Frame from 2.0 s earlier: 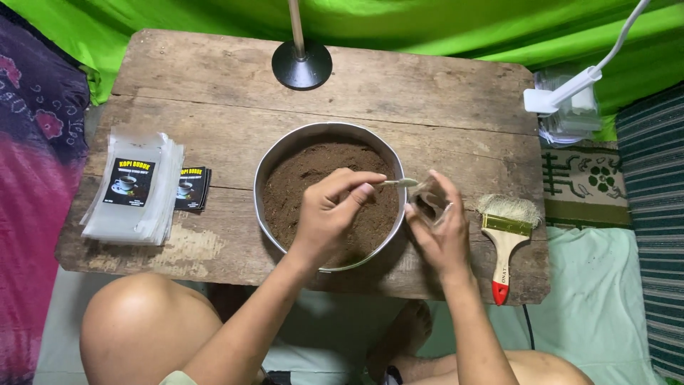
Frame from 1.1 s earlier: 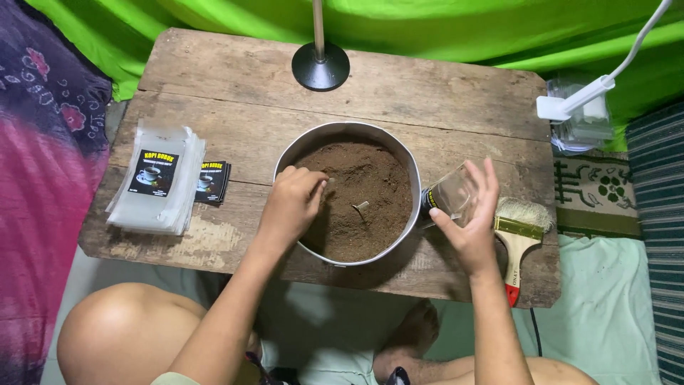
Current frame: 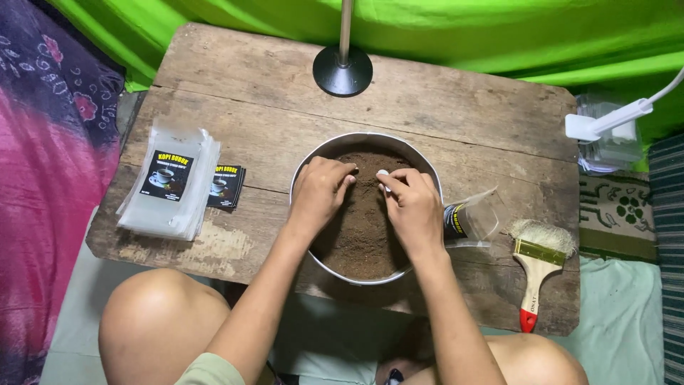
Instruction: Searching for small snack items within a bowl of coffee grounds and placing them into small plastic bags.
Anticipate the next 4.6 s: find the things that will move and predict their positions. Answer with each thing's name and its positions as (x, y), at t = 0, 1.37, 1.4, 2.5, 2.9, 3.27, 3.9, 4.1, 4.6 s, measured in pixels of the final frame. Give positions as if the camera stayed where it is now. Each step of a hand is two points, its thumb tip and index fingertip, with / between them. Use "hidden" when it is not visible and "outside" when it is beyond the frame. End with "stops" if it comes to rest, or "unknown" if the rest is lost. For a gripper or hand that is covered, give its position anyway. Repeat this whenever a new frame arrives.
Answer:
small metal spoon: (354, 171) hidden hidden hidden (358, 223) hidden hidden hidden hidden
small metal spoon: (384, 179) (384, 237) (385, 237) (392, 218) (394, 211) (400, 200) (390, 214) (396, 204) (389, 204)
left hand: (352, 178)/(355, 169) (352, 233)/(349, 234) (354, 233)/(350, 232) (351, 206)/(342, 216) (360, 211)/(352, 219) (345, 200)/(347, 197) (333, 195)/(336, 190) (346, 211)/(349, 211) (348, 179)/(352, 176)
right hand: (384, 187)/(379, 180) (390, 241)/(387, 236) (390, 241)/(388, 236) (394, 225)/(390, 223) (389, 216)/(384, 213) (399, 200)/(394, 193) (385, 216)/(377, 214) (393, 205)/(387, 195) (387, 207)/(381, 207)

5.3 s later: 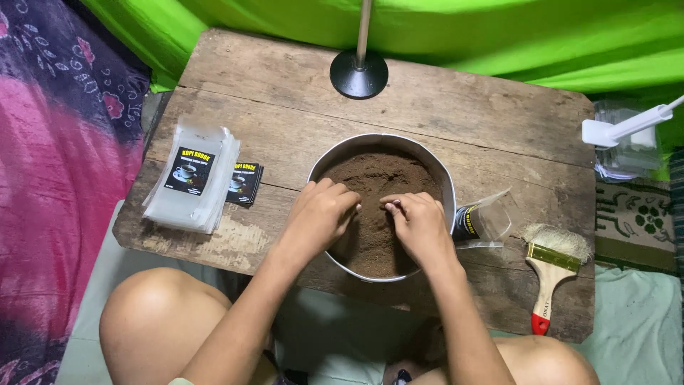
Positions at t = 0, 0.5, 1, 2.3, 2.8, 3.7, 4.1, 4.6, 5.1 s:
small metal spoon: (394, 203) (395, 228) (394, 217) (401, 197) (403, 232) (397, 212) (394, 201) (402, 183) (388, 203)
left hand: (352, 210)/(353, 207) (357, 219)/(356, 220) (361, 218)/(361, 221) (365, 190)/(366, 190) (351, 222)/(349, 223) (356, 212)/(357, 213) (362, 201)/(360, 204) (358, 172)/(358, 170) (355, 192)/(356, 194)
right hand: (389, 206)/(382, 203) (395, 232)/(389, 226) (393, 221)/(386, 212) (398, 199)/(392, 198) (401, 234)/(395, 228) (396, 213)/(394, 206) (394, 202)/(391, 197) (400, 184)/(399, 177) (385, 204)/(379, 201)

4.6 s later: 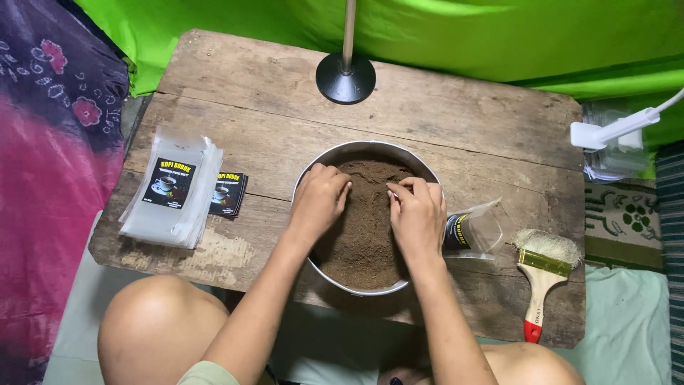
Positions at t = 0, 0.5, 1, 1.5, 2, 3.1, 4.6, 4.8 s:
small metal spoon: (393, 194) (380, 215) (380, 220) (380, 224) (381, 228) (387, 224) (390, 217) (391, 209)
left hand: (349, 183)/(348, 182) (346, 205)/(347, 207) (349, 245)/(346, 246) (346, 243)/(341, 246) (349, 236)/(345, 241) (357, 220)/(351, 224) (357, 210)/(358, 208) (358, 207)/(361, 202)
right hand: (391, 195)/(391, 187) (376, 217)/(371, 213) (382, 241)/(377, 235) (382, 237)/(378, 231) (381, 231)/(377, 225) (388, 225)/(380, 221) (393, 222)/(385, 210) (394, 213)/(387, 202)

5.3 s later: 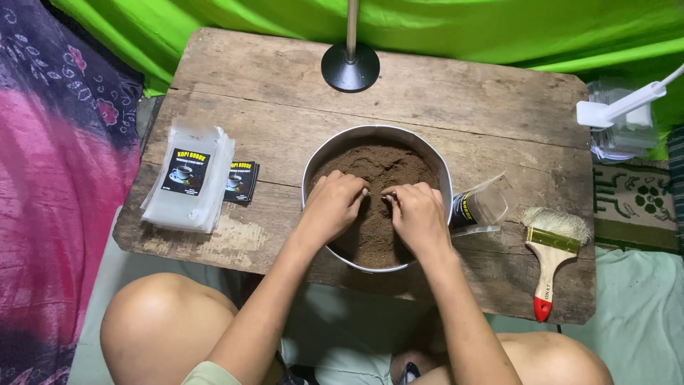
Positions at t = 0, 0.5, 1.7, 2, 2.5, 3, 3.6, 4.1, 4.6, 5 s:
small metal spoon: (390, 198) (396, 218) (395, 201) (403, 192) (389, 179) (385, 201) hidden hidden (392, 217) hidden
left hand: (364, 193)/(363, 197) (357, 220)/(352, 221) (358, 186)/(361, 183) (360, 190)/(362, 189) (372, 183)/(376, 183) (359, 209)/(360, 212) (354, 228)/(351, 232) (354, 227)/(354, 232) (351, 204)/(353, 207) (355, 203)/(355, 203)
right hand: (391, 198)/(385, 194) (396, 217)/(390, 212) (397, 205)/(392, 196) (405, 195)/(401, 186) (392, 180)/(389, 171) (389, 201)/(382, 197) (396, 232)/(389, 224) (393, 234)/(386, 225) (395, 219)/(389, 210) (394, 215)/(387, 208)

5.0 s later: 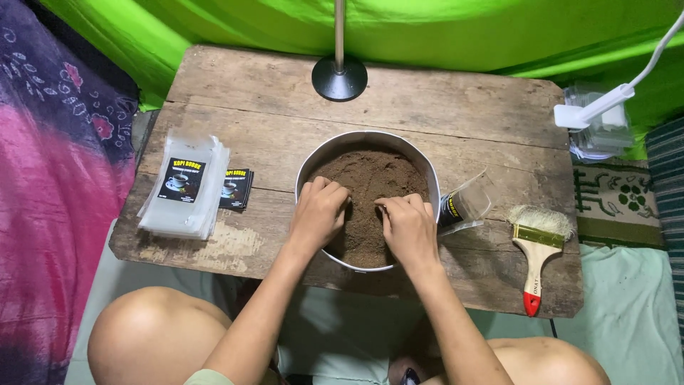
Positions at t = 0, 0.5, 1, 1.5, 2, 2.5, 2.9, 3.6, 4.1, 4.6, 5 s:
small metal spoon: hidden hidden hidden (381, 208) (384, 188) (388, 214) (391, 236) hidden hidden hidden (386, 202)
left hand: (347, 200)/(347, 200) (352, 221)/(350, 225) (352, 225)/(349, 228) (347, 196)/(346, 199) (349, 178)/(352, 177) (360, 194)/(364, 197) (350, 237)/(347, 237) (350, 221)/(354, 223) (357, 207)/(360, 209) (360, 191)/(361, 189) (351, 198)/(343, 203)
right hand: (385, 211)/(377, 204) (378, 225)/(372, 219) (382, 223)/(375, 217) (386, 212)/(379, 204) (388, 190)/(381, 182) (381, 192)/(376, 188) (392, 240)/(386, 234) (381, 229)/(377, 224) (379, 212)/(372, 205) (379, 198)/(375, 191) (389, 204)/(384, 201)

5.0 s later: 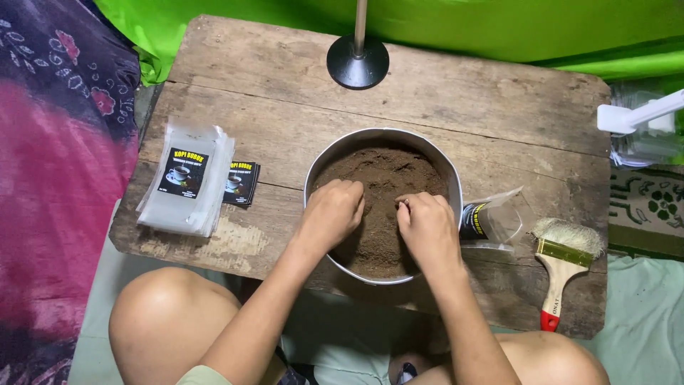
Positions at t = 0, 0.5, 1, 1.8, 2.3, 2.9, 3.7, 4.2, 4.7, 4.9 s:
small metal spoon: hidden hidden (367, 228) (378, 225) (371, 210) hidden hidden hidden hidden hidden
small metal spoon: (401, 203) (406, 221) (406, 224) (404, 210) (404, 201) (399, 196) (393, 188) (404, 187) hidden hidden
left hand: (363, 198)/(353, 202) (361, 223)/(349, 229) (366, 219)/(360, 225) (373, 227)/(372, 233) (366, 196)/(364, 206) (357, 170)/(357, 173) (368, 203)/(365, 205) (353, 177)/(350, 178) (352, 196)/(347, 201) (358, 216)/(351, 220)
right hand: (404, 207)/(399, 203) (404, 227)/(402, 224) (402, 231)/(400, 226) (393, 232)/(388, 229) (401, 208)/(395, 204) (402, 187)/(393, 183) (397, 193)/(391, 186) (409, 189)/(406, 183) (402, 215)/(397, 211) (398, 222)/(392, 219)

